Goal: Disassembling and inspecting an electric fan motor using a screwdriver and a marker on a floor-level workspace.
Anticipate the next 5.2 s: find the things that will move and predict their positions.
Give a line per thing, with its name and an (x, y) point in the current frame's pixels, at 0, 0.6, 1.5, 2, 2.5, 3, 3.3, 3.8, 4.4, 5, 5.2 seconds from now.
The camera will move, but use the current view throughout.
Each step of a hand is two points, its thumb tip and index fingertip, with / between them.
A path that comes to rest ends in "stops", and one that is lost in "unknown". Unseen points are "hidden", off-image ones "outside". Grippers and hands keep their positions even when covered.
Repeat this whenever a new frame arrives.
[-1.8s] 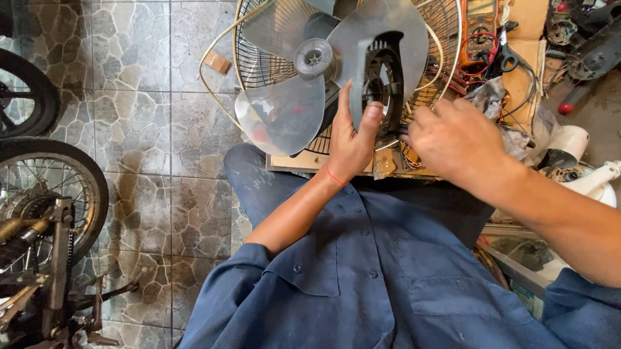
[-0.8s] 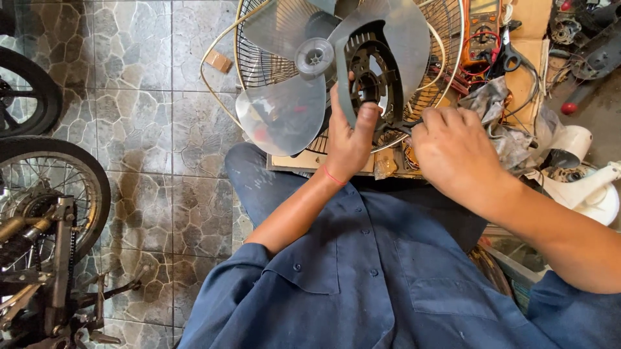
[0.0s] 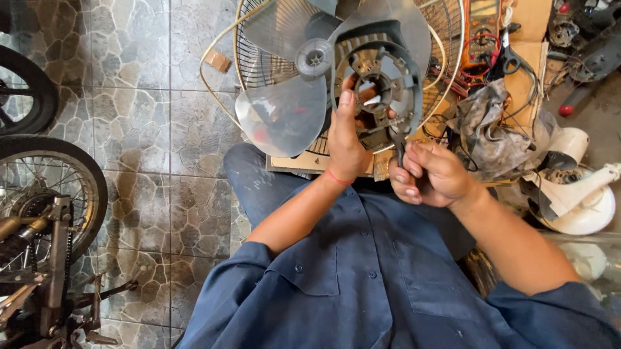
gray plastic fan motor cover: (376, 85) (389, 84) (390, 86) (392, 87) (385, 86) (381, 86) (379, 84) (377, 81) (381, 84) (377, 87) (375, 85)
dark metal pliers: (401, 153) (414, 148) (418, 127) (419, 127) (408, 133) (419, 131) (420, 124) (412, 133) (406, 151) (398, 154) (407, 149)
left hand: (343, 95)/(351, 70) (386, 102)/(374, 76) (386, 95)/(383, 79) (387, 95)/(386, 79) (380, 94)/(376, 78) (361, 90)/(373, 74) (361, 88)/(369, 70) (375, 104)/(362, 73) (345, 97)/(353, 73) (347, 96)/(355, 75) (353, 96)/(354, 76)
right hand: (414, 142)/(421, 175) (409, 153)/(427, 169) (441, 133)/(441, 125) (442, 134)/(443, 126) (413, 137)/(439, 133) (423, 142)/(437, 137) (440, 133)/(438, 119) (420, 147)/(434, 144) (417, 142)/(425, 176) (411, 151)/(417, 180) (400, 155)/(411, 171)

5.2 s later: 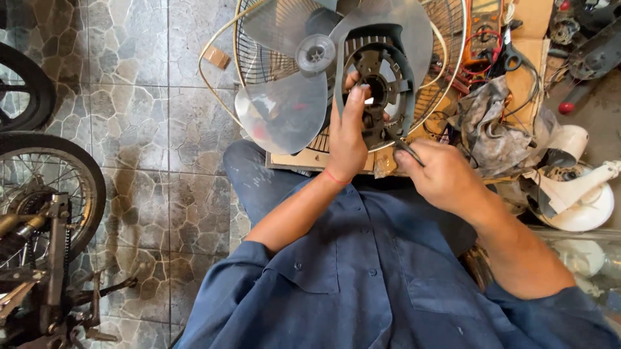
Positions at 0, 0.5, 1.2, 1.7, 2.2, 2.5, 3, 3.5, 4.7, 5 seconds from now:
gray plastic fan motor cover: (376, 85) (378, 86) (376, 77) (389, 79) (400, 94) (421, 109) (374, 79) (399, 106) (389, 79) (399, 85)
dark metal pliers: (408, 149) (415, 126) (419, 129) (412, 135) (413, 134) (421, 147) (402, 126) (417, 140) (415, 138) (411, 136)
left hand: (354, 96)/(354, 75) (367, 82)/(378, 75) (354, 87)/(359, 65) (376, 123)/(365, 82) (383, 122)/(381, 89) (394, 131)/(404, 97) (365, 110)/(350, 73) (381, 126)/(388, 94) (374, 121)/(374, 77) (381, 124)/(379, 78)
right hand: (400, 155)/(412, 171) (429, 116)/(434, 118) (421, 142)/(433, 143) (406, 139)/(421, 170) (415, 137)/(423, 162) (406, 133)/(416, 156) (398, 132)/(419, 134) (407, 160)/(435, 141) (420, 151)/(431, 156) (419, 151)/(426, 148)

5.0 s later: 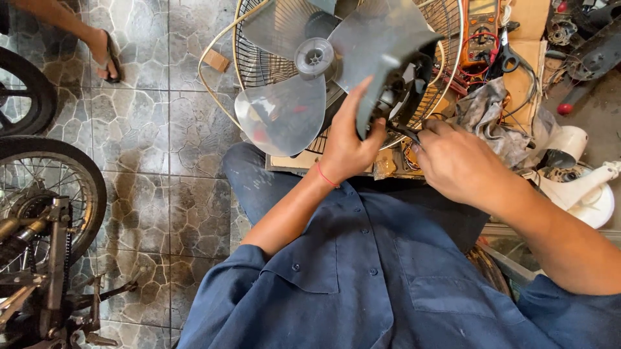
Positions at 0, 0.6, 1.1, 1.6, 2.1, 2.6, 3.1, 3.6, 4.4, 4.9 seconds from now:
gray plastic fan motor cover: (397, 83) (392, 81) (367, 77) (389, 85) (405, 100) (361, 78) (362, 79) (357, 81) (364, 85) (367, 87)
dark metal pliers: (409, 134) (407, 130) (394, 144) (404, 138) (413, 137) (422, 137) (400, 121) (407, 126) (400, 120) (401, 122)
left hand: (379, 123)/(377, 76) (374, 119)/(371, 78) (360, 112)/(337, 76) (374, 128)/(369, 90) (377, 127)/(383, 93) (357, 111)/(333, 74) (352, 106)/(333, 75) (331, 87)/(332, 68) (332, 87)/(348, 74) (333, 80)/(354, 71)
right hand: (417, 149)/(424, 146) (404, 130)/(422, 155) (405, 136)/(406, 170) (405, 143)/(407, 165) (407, 129)/(418, 161) (405, 143)/(410, 156) (391, 127)/(405, 131) (400, 134)/(405, 135) (420, 122)/(423, 121) (401, 135)/(423, 121)

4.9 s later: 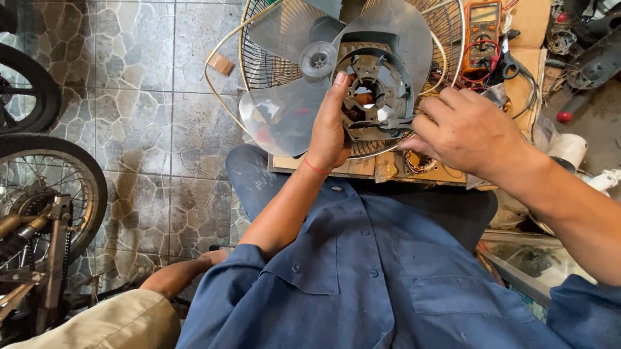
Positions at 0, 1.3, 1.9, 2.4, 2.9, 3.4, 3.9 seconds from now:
gray plastic fan motor cover: (373, 89) (372, 89) (376, 93) (368, 85) (349, 78) (358, 77) (366, 80)
dark metal pliers: (406, 124) (401, 125) (400, 132) (391, 127) (390, 115) (412, 114) (404, 113)
left hand: (339, 81)/(359, 72) (339, 87)/(352, 75) (341, 85)/(365, 81) (342, 83)/(344, 71) (357, 106)/(329, 77) (326, 81)/(345, 62) (335, 87)/(349, 71)
right hand: (405, 137)/(427, 123) (408, 134)/(422, 116) (394, 151)/(416, 127) (395, 137)/(408, 116) (393, 121)/(405, 117) (419, 117)/(436, 113) (425, 115)/(430, 102)

